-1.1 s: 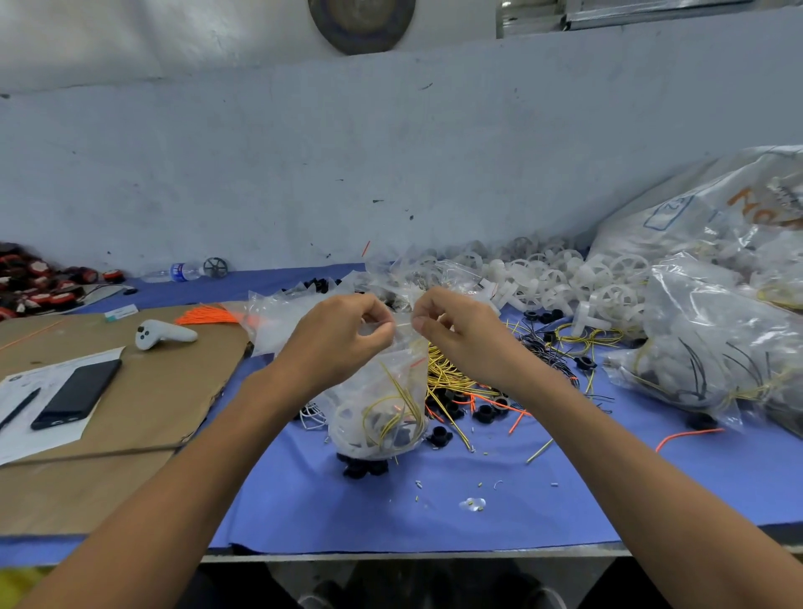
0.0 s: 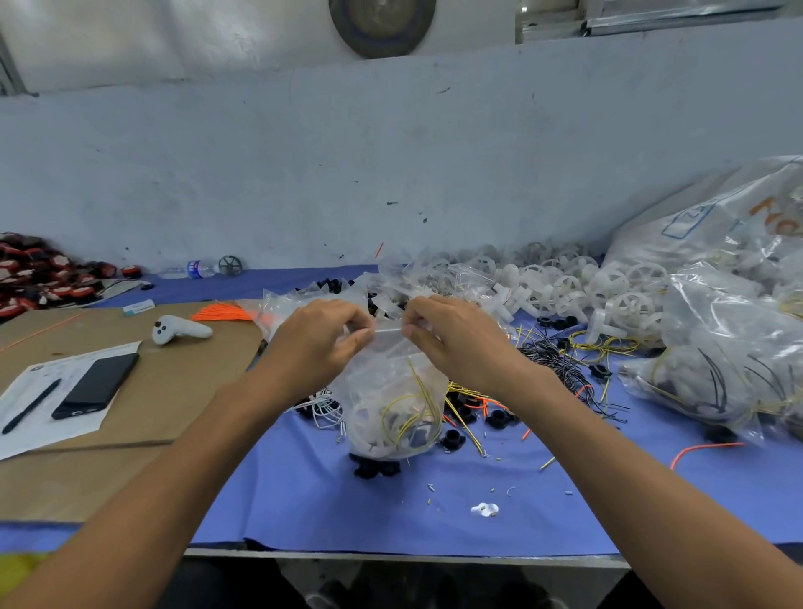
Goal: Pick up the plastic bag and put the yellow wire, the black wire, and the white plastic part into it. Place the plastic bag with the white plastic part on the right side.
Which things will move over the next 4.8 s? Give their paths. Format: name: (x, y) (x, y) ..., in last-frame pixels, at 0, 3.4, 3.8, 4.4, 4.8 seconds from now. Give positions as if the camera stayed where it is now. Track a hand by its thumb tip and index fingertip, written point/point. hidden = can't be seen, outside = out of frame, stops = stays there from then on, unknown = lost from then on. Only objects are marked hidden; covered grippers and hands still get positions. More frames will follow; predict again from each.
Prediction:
left hand: (373, 330)/(370, 329) (334, 384)/(344, 388) (299, 336)/(307, 322) (314, 339)/(312, 340) (337, 350)/(325, 343)
right hand: (409, 325)/(409, 329) (550, 334)/(548, 331) (459, 393)/(458, 387) stops

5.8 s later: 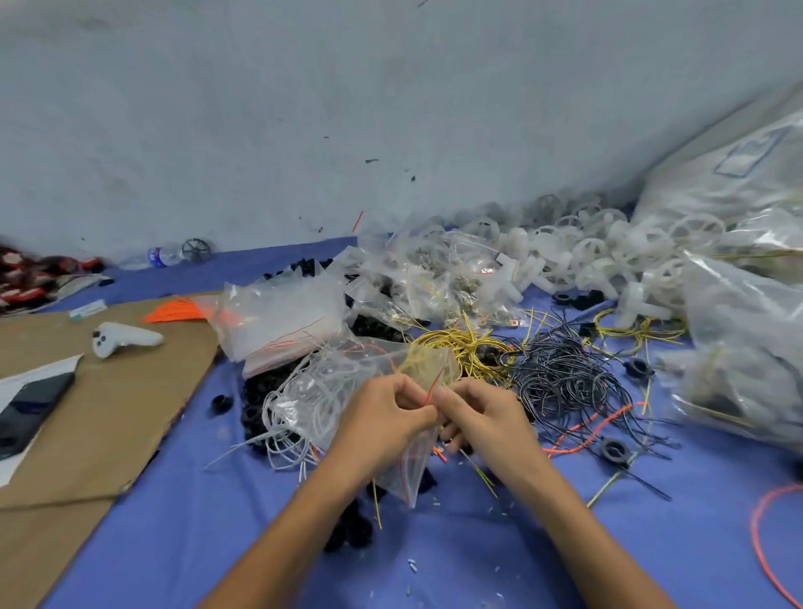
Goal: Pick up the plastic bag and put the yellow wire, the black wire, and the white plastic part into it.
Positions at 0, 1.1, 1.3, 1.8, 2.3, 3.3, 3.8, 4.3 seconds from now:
clear zip bag with red seal: (370, 408) (364, 446) (357, 429) (359, 434) (363, 430) (345, 424) (320, 440) (268, 424)
black wire: hidden hidden (548, 365) (555, 354) (601, 291) hidden hidden hidden
left hand: (447, 410)/(427, 413) (370, 459)/(386, 425) (378, 450)/(370, 397) (376, 455)/(364, 396) (382, 455)/(363, 398) (405, 477)/(424, 440) (389, 514)/(411, 452) (273, 430)/(289, 388)
right hand: (437, 391)/(435, 408) (462, 435)/(448, 441) (534, 393)/(544, 402) (563, 354)/(580, 370) (619, 297)/(618, 289) (400, 476)/(375, 466) unknown

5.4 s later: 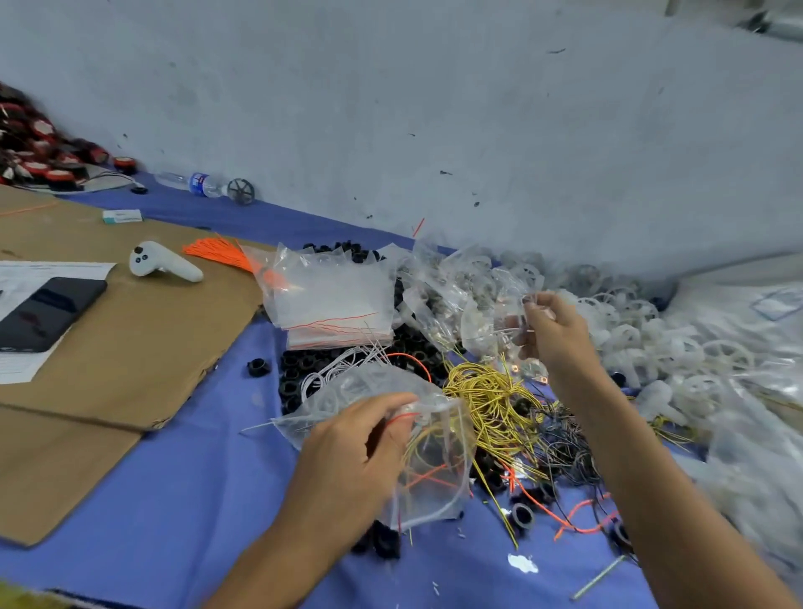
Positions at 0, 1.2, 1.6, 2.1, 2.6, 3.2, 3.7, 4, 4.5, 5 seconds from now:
clear zip bag with red seal: (395, 439) (394, 435) (422, 454) (418, 452) (424, 454) (415, 438) (413, 428) (390, 406) (420, 422) (427, 394)
yellow wire: hidden hidden (509, 406) (547, 370) (610, 326) (546, 462) (416, 415) (347, 389) (360, 381) hidden
black plastic ring: (521, 516) (521, 516) (521, 516) (521, 516) (521, 516) (521, 516) (521, 516) (521, 516) (518, 525) (500, 459)
left hand: (410, 420)/(417, 389) (432, 435)/(439, 408) (426, 443)/(436, 410) (430, 443)/(443, 413) (444, 449)/(455, 419) (456, 413)/(464, 390) (469, 466)/(497, 427) (429, 430)/(451, 390) (433, 398)/(439, 382) (432, 342)/(440, 347)
right hand: (528, 305)/(517, 304) (441, 473)/(412, 470) (529, 407)/(537, 420) (557, 365)/(558, 375) (640, 325)/(639, 327) (529, 447)/(509, 427) unknown

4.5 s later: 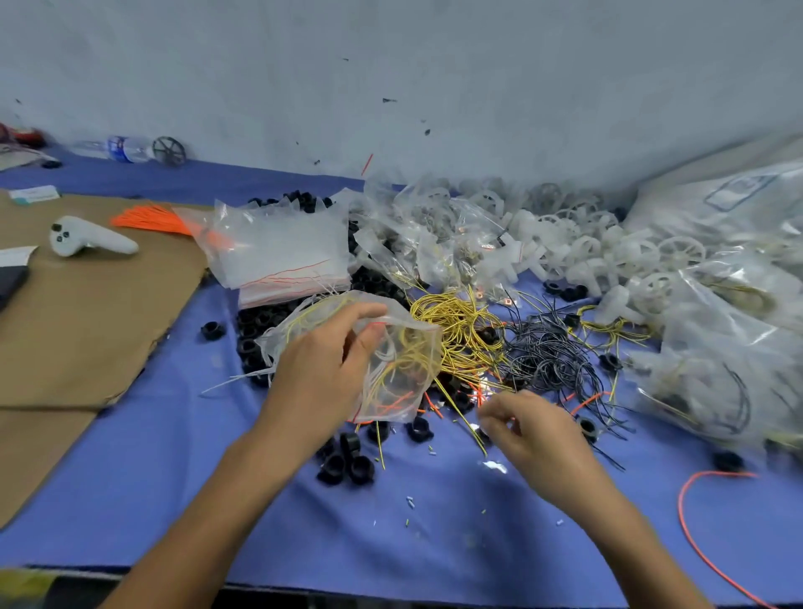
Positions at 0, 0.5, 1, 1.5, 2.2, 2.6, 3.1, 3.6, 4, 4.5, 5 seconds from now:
clear zip bag with red seal: (370, 352) (372, 323) (387, 325) (387, 326) (389, 333) (360, 342) (337, 341) (324, 318) (361, 325) stops
yellow wire: (301, 320) hidden hidden hidden hidden (324, 304) (298, 324) (300, 297) (312, 289) (316, 286) (320, 284)
black plastic ring: (486, 434) (462, 375) hidden hidden hidden hidden hidden hidden hidden hidden hidden
small clear packet of metal hardware: hidden hidden hidden (479, 253) (530, 226) (472, 359) (344, 338) hidden hidden hidden hidden
white plastic wheel parts: hidden hidden hidden hidden hidden hidden hidden hidden hidden (522, 256) (556, 245)
left hand: (379, 326)/(385, 310) (369, 269)/(379, 273) (378, 270)/(383, 269) (373, 289)/(381, 277) (382, 293)/(390, 279) (391, 305)/(400, 291) (401, 356)/(417, 315) (360, 304)/(373, 286) (378, 307)/(389, 285) unknown
right hand: (486, 421)/(478, 425) (466, 385)/(465, 381) (431, 291)/(428, 294) (509, 266)/(491, 257) (545, 211)/(533, 207) (521, 349)/(478, 335) (384, 351)/(378, 350) (372, 357)/(352, 338) (572, 286)/(566, 277) (529, 277)/(522, 256) (572, 259)/(570, 244)

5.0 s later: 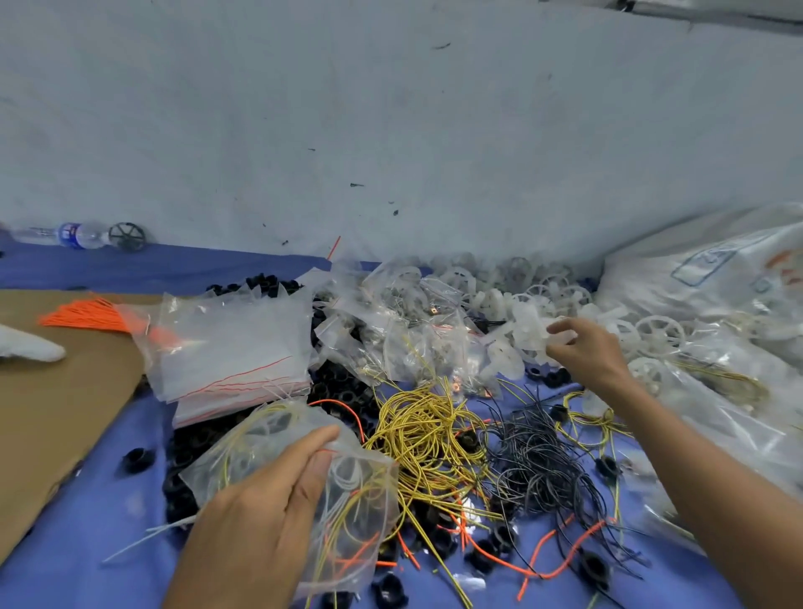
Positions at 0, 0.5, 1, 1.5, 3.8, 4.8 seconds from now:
clear zip bag with red seal: (307, 483) (321, 496) (310, 502) (310, 499) (263, 481) (290, 485)
yellow wire: (248, 437) (228, 456) (214, 466) hidden (202, 476) (220, 427)
white plastic wheel parts: (532, 333) (453, 484) (366, 496) (410, 535) (280, 455) hidden
left hand: (331, 469)/(350, 420) (339, 421)/(351, 404) (341, 425)/(348, 414) (330, 419)/(339, 403) (331, 472)/(354, 420) (300, 449)/(316, 397)
right hand: (550, 349)/(547, 332) (502, 510)/(479, 471) (388, 530)/(368, 497) (436, 521)/(425, 498) (314, 516)/(305, 504) (472, 342)/(468, 341)

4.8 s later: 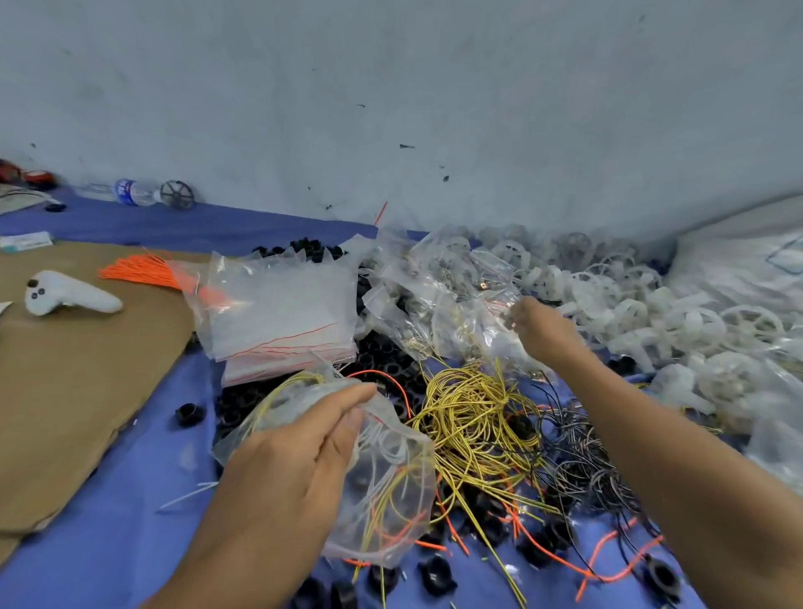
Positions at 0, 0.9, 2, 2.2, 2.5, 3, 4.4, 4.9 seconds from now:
clear zip bag with red seal: (351, 465) (260, 483) (400, 414) (423, 472) (408, 477) (421, 435) (444, 422) (444, 434)
yellow wire: (279, 396) (230, 465) (440, 461) (484, 460) (463, 472) (439, 448) (439, 406) (450, 428)
small clear packet of metal hardware: hidden hidden (430, 446) (440, 501) (431, 496) (438, 479) (465, 452) (465, 460)
white plastic wheel parts: hidden hidden (384, 489) (382, 536) (373, 542) (388, 508) (421, 487) (422, 492)
left hand: (363, 427)/(379, 371) (376, 430)/(391, 398) (323, 277)/(323, 275) (411, 327)/(385, 335) (368, 351)/(366, 349) (334, 315)/(337, 319) (405, 318)/(403, 309) (414, 325)/(412, 326)
right hand: (527, 321)/(523, 320) (361, 443)/(352, 437) (384, 289)/(431, 342) (442, 403)/(459, 420) (410, 380)/(422, 379) (478, 358)/(492, 354) (445, 324)/(450, 328) (444, 343)/(447, 343)

